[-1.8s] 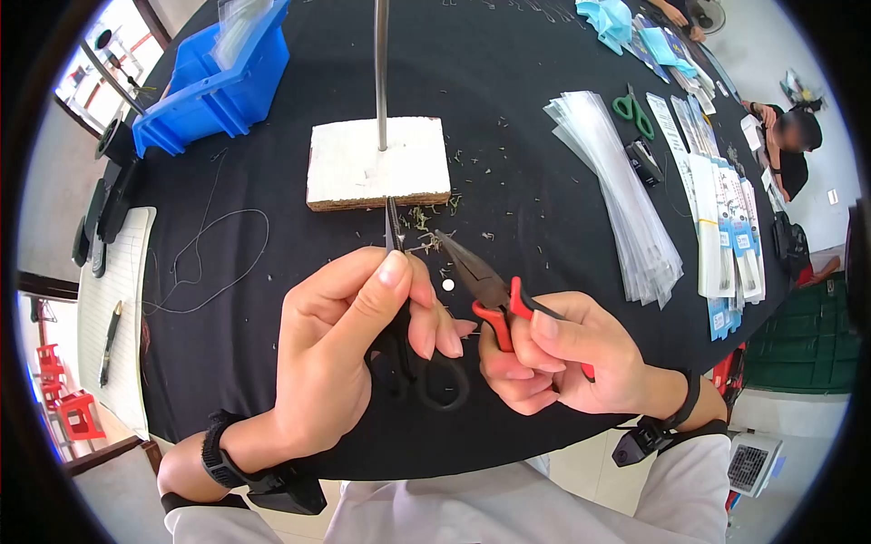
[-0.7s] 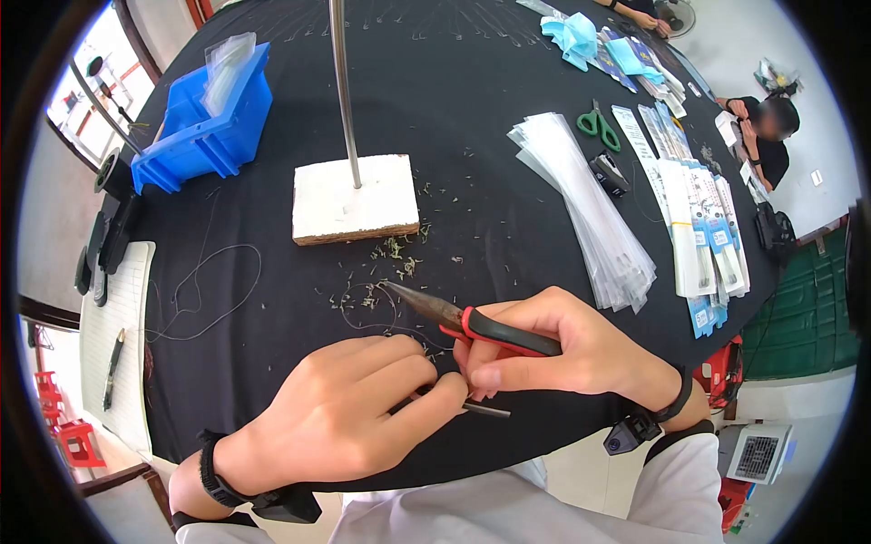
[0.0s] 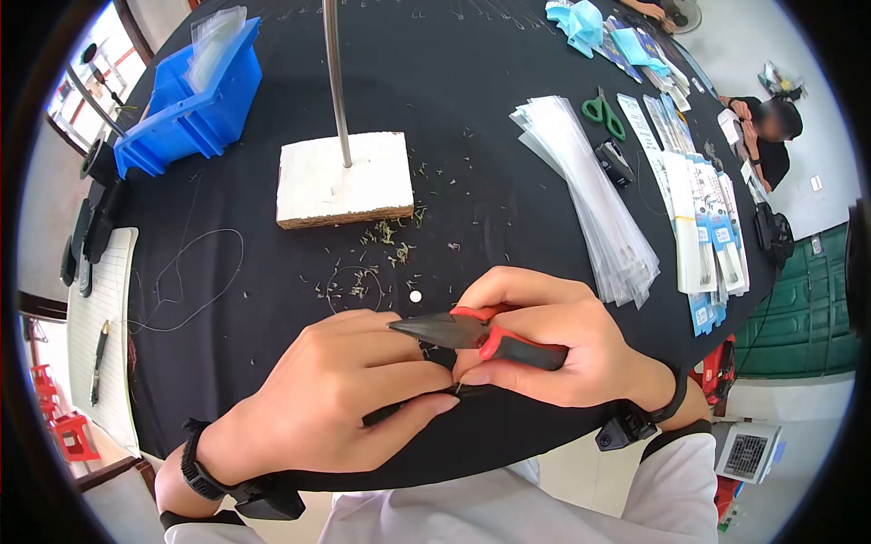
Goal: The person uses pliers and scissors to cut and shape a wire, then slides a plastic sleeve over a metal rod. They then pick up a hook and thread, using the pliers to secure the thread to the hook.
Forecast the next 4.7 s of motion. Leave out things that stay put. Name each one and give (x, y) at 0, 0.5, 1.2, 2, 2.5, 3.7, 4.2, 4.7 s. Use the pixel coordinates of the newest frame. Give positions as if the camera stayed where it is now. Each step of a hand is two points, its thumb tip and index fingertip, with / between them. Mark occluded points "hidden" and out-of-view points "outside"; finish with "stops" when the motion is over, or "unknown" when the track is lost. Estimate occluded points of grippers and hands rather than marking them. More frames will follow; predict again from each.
red-handled needle-nose pliers: (485, 335) (492, 342) (453, 332) (496, 276) (497, 277) (486, 347) (504, 301) (471, 333)
black scissors: (395, 407) (397, 408) (426, 371) (388, 264) (385, 274) (399, 282) (314, 254) (306, 262)
fishing hook with thread: (459, 389) (460, 396) (444, 385) (460, 333) (449, 351) (446, 366) (402, 285) (406, 291)
left hand: (437, 401)/(431, 387) (433, 412)/(441, 399) (417, 409)/(418, 392) (444, 342)/(438, 343) (429, 353)/(438, 348) (436, 374)/(449, 356) (383, 307)/(391, 286) (385, 316)/(388, 304)
right hand: (472, 384)/(467, 364) (478, 393)/(470, 377) (462, 403)/(461, 391) (468, 358)/(472, 343) (464, 372)/(462, 337) (471, 367)/(489, 346) (493, 340)/(475, 306) (471, 371)/(471, 339)

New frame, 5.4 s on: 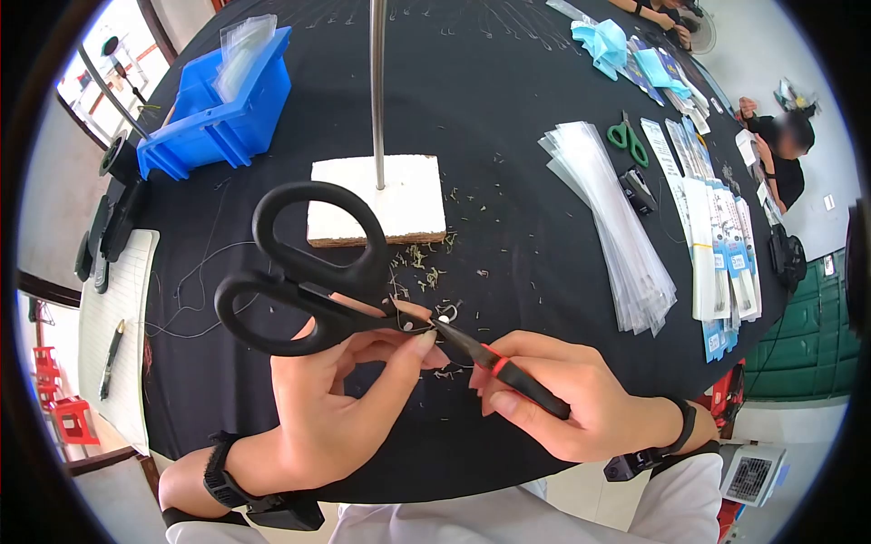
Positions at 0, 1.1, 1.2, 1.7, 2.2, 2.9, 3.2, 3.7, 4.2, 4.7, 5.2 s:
red-handled needle-nose pliers: (497, 364) (505, 341) (503, 341) (504, 351) (497, 356) (500, 350) (504, 360) (512, 352) (509, 351) (498, 348) (494, 342)
black scissors: (340, 302) (307, 307) (311, 307) (312, 299) (320, 302) (323, 303) (342, 309) (352, 312) (353, 310) (352, 319) (349, 325)
fishing hook with thread: (441, 318) (416, 303) (420, 304) (418, 305) (427, 314) (431, 313) (440, 332) (443, 330) (442, 330) (441, 331) (433, 331)
left hand: (409, 337)/(412, 322) (396, 332)/(395, 300) (396, 332)/(396, 297) (391, 327)/(387, 290) (398, 333)/(398, 297) (403, 336)/(400, 296) (422, 352)/(421, 320) (429, 357)/(426, 333) (433, 353)/(432, 328) (434, 350)/(429, 344) (427, 346)/(418, 350)
right hand: (492, 404)/(489, 389) (496, 386)/(496, 354) (496, 381)/(496, 349) (500, 397)/(488, 378) (496, 403)/(479, 392) (497, 397)/(488, 385) (494, 407)/(502, 382) (507, 385)/(515, 368) (503, 385)/(522, 356) (496, 369)/(495, 306) (506, 361)/(504, 317)

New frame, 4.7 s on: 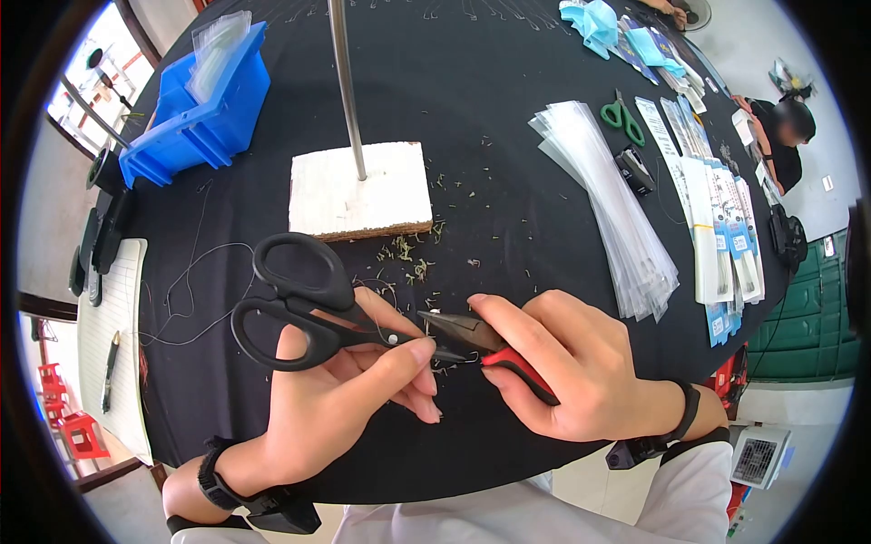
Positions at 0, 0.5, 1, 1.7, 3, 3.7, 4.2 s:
red-handled needle-nose pliers: (491, 343) (488, 336) (475, 330) (475, 330) (510, 342) (507, 344) (517, 285)
black scissors: (335, 320) (332, 326) (330, 324) (329, 328) (320, 326) (303, 326) (335, 334)
fishing hook with thread: (429, 328) (421, 328) (411, 325) (409, 328) (430, 320) (416, 321) (445, 363)
left hand: (421, 349)/(417, 342) (415, 344)/(407, 349) (410, 337)/(398, 349) (408, 339)/(396, 350) (408, 340)/(400, 342) (392, 331)/(384, 333) (425, 367)/(412, 367)
right hand: (492, 365)/(485, 299) (502, 355)/(497, 310) (479, 344)/(482, 310) (491, 343)/(483, 311) (530, 350)/(490, 368) (510, 382)/(521, 376) (519, 312)/(544, 302)

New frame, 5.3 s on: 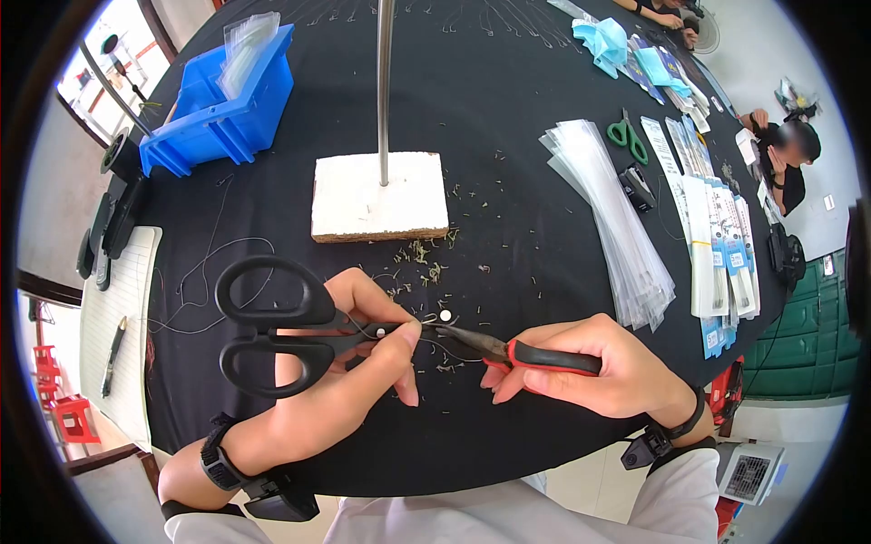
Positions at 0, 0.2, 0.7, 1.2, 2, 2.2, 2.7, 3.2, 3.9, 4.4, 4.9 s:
red-handled needle-nose pliers: (510, 352) (508, 349) (500, 351) (501, 352) (512, 371) (512, 372) (512, 375) (530, 339) (523, 300) stops
black scissors: (316, 332) (319, 334) (328, 344) (349, 328) (360, 356) (360, 360) (362, 369) (333, 331) (372, 343) (395, 359) (403, 388)
fishing hook with thread: (429, 322) (430, 320) (431, 322) (445, 341) (456, 362) (457, 364) (456, 368) (443, 322) (471, 385) (478, 416) (478, 448)
left hand: (411, 332)/(400, 329) (411, 332)/(400, 329) (422, 341)/(412, 335) (437, 357)/(426, 354) (443, 377)/(432, 374) (445, 378)/(433, 378) (452, 380)/(431, 385) (424, 339)/(412, 344) (449, 390)/(440, 391) (479, 424)/(454, 420) (462, 460)/(447, 453)
right hand: (522, 383)/(502, 390) (521, 383)/(498, 386) (508, 385)/(502, 388) (515, 394)/(515, 382) (521, 401)/(523, 404) (523, 399)/(520, 405) (521, 401)/(516, 407) (536, 376)/(538, 365) (494, 393)/(501, 369) (498, 411)/(504, 404) (505, 449)/(499, 440)

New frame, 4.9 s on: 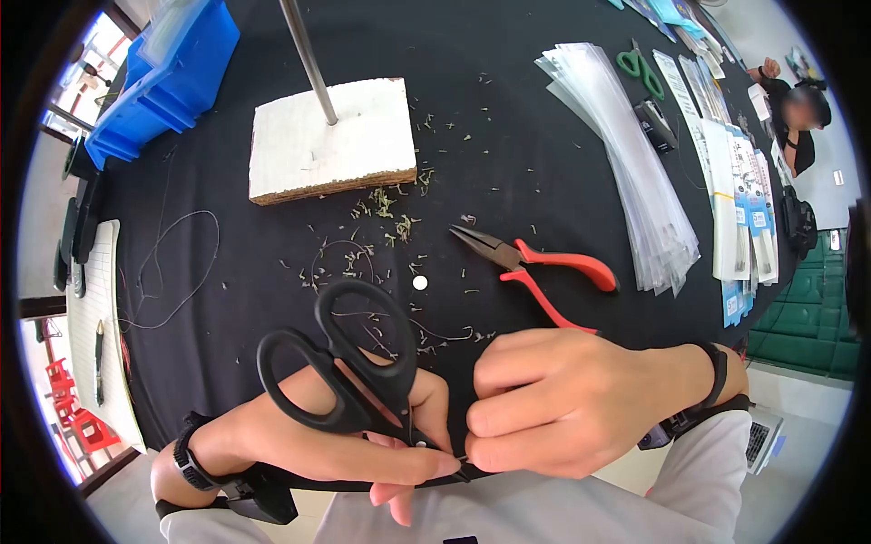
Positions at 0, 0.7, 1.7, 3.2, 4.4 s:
black scissors: (365, 386) (367, 380) (382, 417) (256, 345) (163, 324)
fishing hook with thread: (461, 460) (471, 451) (459, 479) (382, 367) (465, 413)
left hand: (441, 474)/(422, 468) (445, 461)/(425, 462) (447, 498)/(430, 495) (281, 391)/(310, 449) (420, 421)/(434, 406)
right hand: (497, 457)/(488, 451) (479, 449)/(491, 420) (488, 490)/(493, 483) (610, 330)/(636, 347) (488, 410)/(508, 413)

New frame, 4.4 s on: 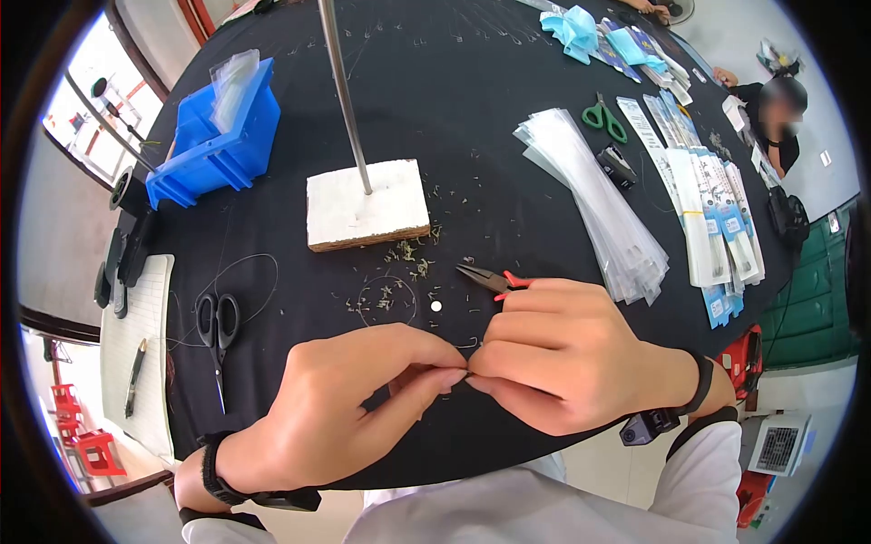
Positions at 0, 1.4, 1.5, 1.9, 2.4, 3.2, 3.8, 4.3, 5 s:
black scissors: (218, 343) (218, 343) (218, 343) (218, 343) (218, 343) (218, 343) (214, 361) (212, 281) (508, 338)
fishing hook with thread: (468, 371) (463, 379) (464, 379) (464, 379) (462, 377) hidden hidden (454, 360) (414, 320)
left hand: (438, 378)/(447, 365) (444, 378)/(451, 365) (444, 378)/(450, 365) (444, 378)/(453, 364) (439, 370)/(445, 367) (448, 378)/(440, 379) (429, 354)/(421, 376) (438, 353)/(439, 361) (386, 303)/(393, 315)
right hand: (485, 373)/(497, 369) (489, 382)/(487, 370) (492, 383)/(487, 371) (500, 392)/(496, 372) (476, 388)/(485, 377) (375, 316)/(373, 306) (220, 329)/(214, 324) (262, 274)/(255, 243) (529, 396)/(519, 347)

